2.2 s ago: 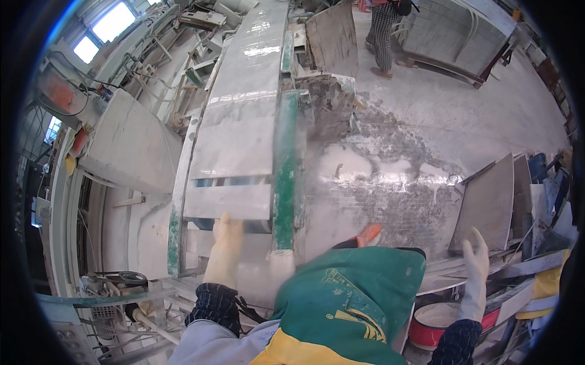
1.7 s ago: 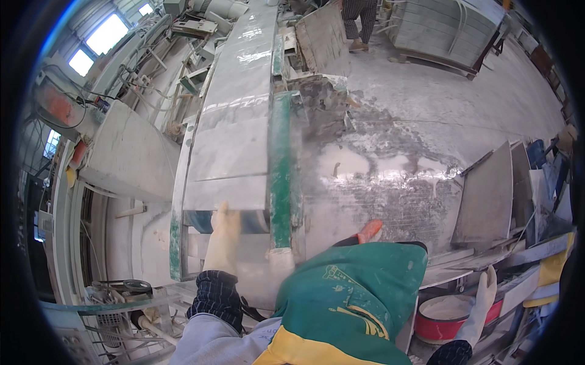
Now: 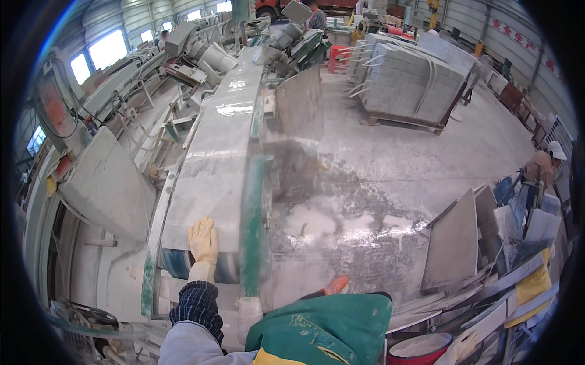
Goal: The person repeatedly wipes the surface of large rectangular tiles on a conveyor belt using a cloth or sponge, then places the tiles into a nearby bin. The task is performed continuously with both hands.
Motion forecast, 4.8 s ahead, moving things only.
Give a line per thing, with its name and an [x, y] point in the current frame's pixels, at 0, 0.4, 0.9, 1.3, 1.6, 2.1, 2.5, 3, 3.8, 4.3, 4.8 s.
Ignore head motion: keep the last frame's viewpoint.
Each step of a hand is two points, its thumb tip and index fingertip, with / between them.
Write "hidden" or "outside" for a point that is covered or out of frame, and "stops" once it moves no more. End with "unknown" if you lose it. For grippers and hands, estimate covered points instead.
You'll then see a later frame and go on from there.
narrow gray stone tile: [201, 237] [201, 234] [201, 233] [201, 231] [202, 230] [203, 229] [202, 227] [202, 225] [204, 216] stops
narrow gray stone tile: [488, 322] [488, 322] [488, 322] [488, 322] [488, 322] [488, 322] [488, 322] [488, 322] [472, 334] [456, 333] [466, 319]
left hand: [214, 231]/[210, 221] [223, 221]/[210, 209] unknown
right hand: [469, 331]/[478, 331] [466, 333]/[476, 333] [460, 336]/[470, 336] [455, 338]/[466, 339] [451, 347]/[464, 341] [444, 350]/[459, 345] [443, 345]/[454, 346] [453, 340]/[464, 337] [457, 338]/[470, 335] [450, 349]/[463, 337] [472, 314]/[479, 309]

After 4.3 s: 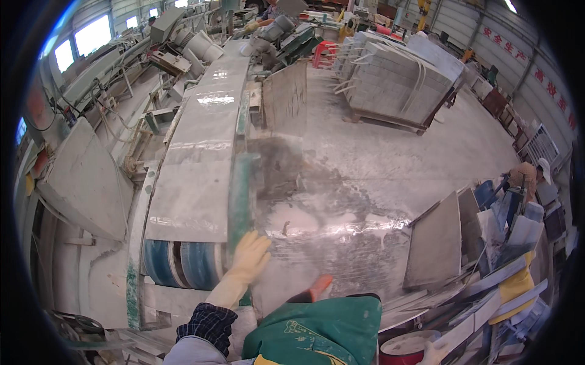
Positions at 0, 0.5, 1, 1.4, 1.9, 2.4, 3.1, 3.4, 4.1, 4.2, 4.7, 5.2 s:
narrow gray stone tile: [455, 335] [472, 317] [259, 265] [183, 262] [181, 247] [183, 245] [186, 242] [184, 240] [184, 237] stops
left hand: [268, 254]/[269, 242] [291, 241]/[296, 234] [257, 264]/[259, 249] [179, 266]/[179, 260] [181, 255]/[178, 249] [181, 247]/[186, 258] [209, 228]/[193, 213] [209, 226]/[192, 210] stops
right hand: [438, 345]/[450, 334] [460, 313]/[466, 308] [300, 294]/[290, 267] [418, 284]/[425, 272] [458, 328]/[465, 326] [454, 331]/[459, 329] [457, 321]/[464, 322] [454, 324]/[461, 323] [447, 328]/[458, 327] [445, 329]/[457, 327] [439, 332]/[452, 330] [433, 334]/[448, 332]

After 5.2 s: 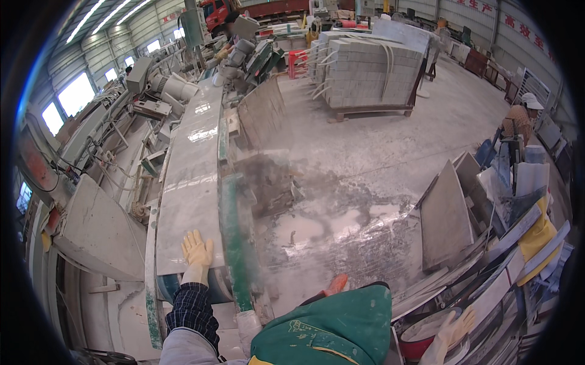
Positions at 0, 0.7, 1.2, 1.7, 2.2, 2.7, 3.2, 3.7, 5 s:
narrow gray stone tile: [189, 256] [195, 243] stops
narrow gray stone tile: [488, 297] [488, 297] [488, 297] [486, 303] [478, 310] [482, 258] [255, 284] [195, 285] [192, 273]
left hand: [209, 241]/[193, 231] [257, 257]/[253, 242] [254, 256]/[254, 246] [256, 255]/[255, 246] [258, 257]/[258, 249] [278, 237]/[275, 226] [231, 275]/[235, 262] [186, 290]/[186, 285] [182, 284]/[188, 282]
right hand: [456, 312]/[472, 306] [479, 297]/[489, 295] [484, 292]/[492, 290] [465, 309]/[477, 305] [453, 319]/[475, 316] [464, 278]/[479, 266] [288, 297]/[272, 272] [465, 285]/[467, 277] [465, 292]/[467, 285]

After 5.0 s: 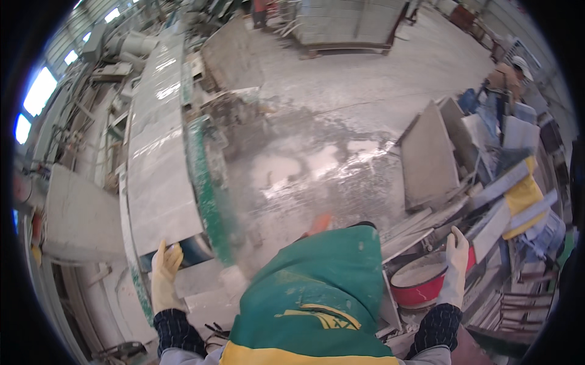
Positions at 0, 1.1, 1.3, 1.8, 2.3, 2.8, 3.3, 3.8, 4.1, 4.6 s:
narrow gray stone tile: [169, 235] [162, 212] stops
cream rubber glove: hidden hidden hidden [326, 236] [319, 240] [318, 245] [283, 279] [343, 280] [389, 278] [339, 285]
left hand: [163, 249]/[169, 246] [353, 260]/[349, 254] [376, 263]/[377, 257] [391, 214]/[398, 213] [359, 209]/[382, 205] [379, 223]/[386, 223] [355, 286]/[360, 285] [252, 293]/[269, 264] [306, 253]/[316, 241] outside
right hand: [453, 237]/[455, 230] [412, 226]/[417, 214] [409, 222]/[412, 213] [388, 203]/[381, 205] [380, 197]/[374, 200] [372, 206]/[365, 210] [344, 252]/[345, 259] [398, 273]/[394, 273] [406, 263]/[400, 265] [383, 283]/[384, 277]

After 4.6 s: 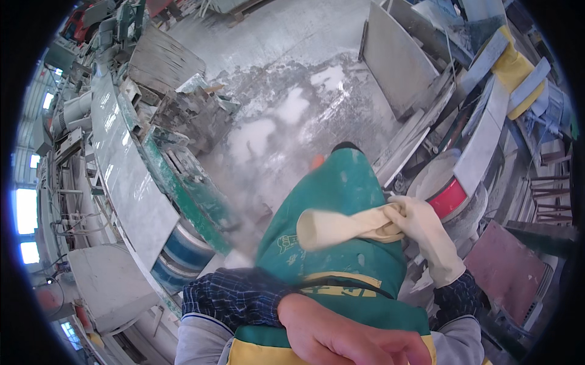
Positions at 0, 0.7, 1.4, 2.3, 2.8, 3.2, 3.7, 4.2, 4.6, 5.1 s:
narrow gray stone tile: [477, 156] [477, 150] [419, 80] [126, 260] [134, 255] [142, 251] [129, 254] [140, 250] stops
cream rubber glove: [347, 227] [358, 210] [358, 210] [358, 210] [358, 210] [358, 210] [358, 210] [358, 210] [356, 208] [349, 212]
left hand: outside outside [241, 337]/[259, 358] [225, 303]/[225, 283] [230, 298]/[227, 277] [229, 298]/[227, 276] [238, 281]/[239, 261] [299, 206]/[300, 194] [304, 192]/[313, 193] [318, 211]/[329, 203]
right hand: [392, 210]/[393, 201] [457, 161]/[486, 162] [444, 130]/[449, 90] [197, 251]/[183, 254] [200, 252]/[188, 253] [195, 253]/[186, 255] [200, 239]/[182, 235] [438, 135]/[442, 118] [468, 170]/[478, 160] [448, 154]/[459, 142]

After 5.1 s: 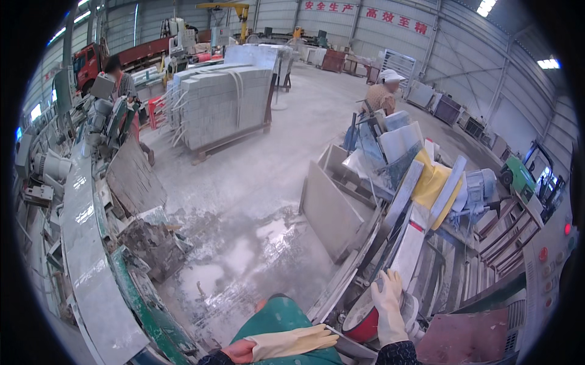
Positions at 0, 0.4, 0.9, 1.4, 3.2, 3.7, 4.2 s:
cream rubber glove: [291, 342] [291, 341] [270, 302] [212, 274] hidden hidden hidden
left hand: [265, 344]/[274, 338] [313, 331]/[320, 325] [271, 294]/[276, 283] [220, 257]/[217, 237] [176, 257]/[174, 242] [231, 271]/[225, 257] [242, 302]/[238, 294]
right hand: [374, 284]/[383, 271] [389, 281]/[399, 270] [367, 269]/[365, 260] [227, 305]/[236, 294] [208, 346]/[215, 343] [215, 335]/[222, 337] [206, 329]/[213, 328]

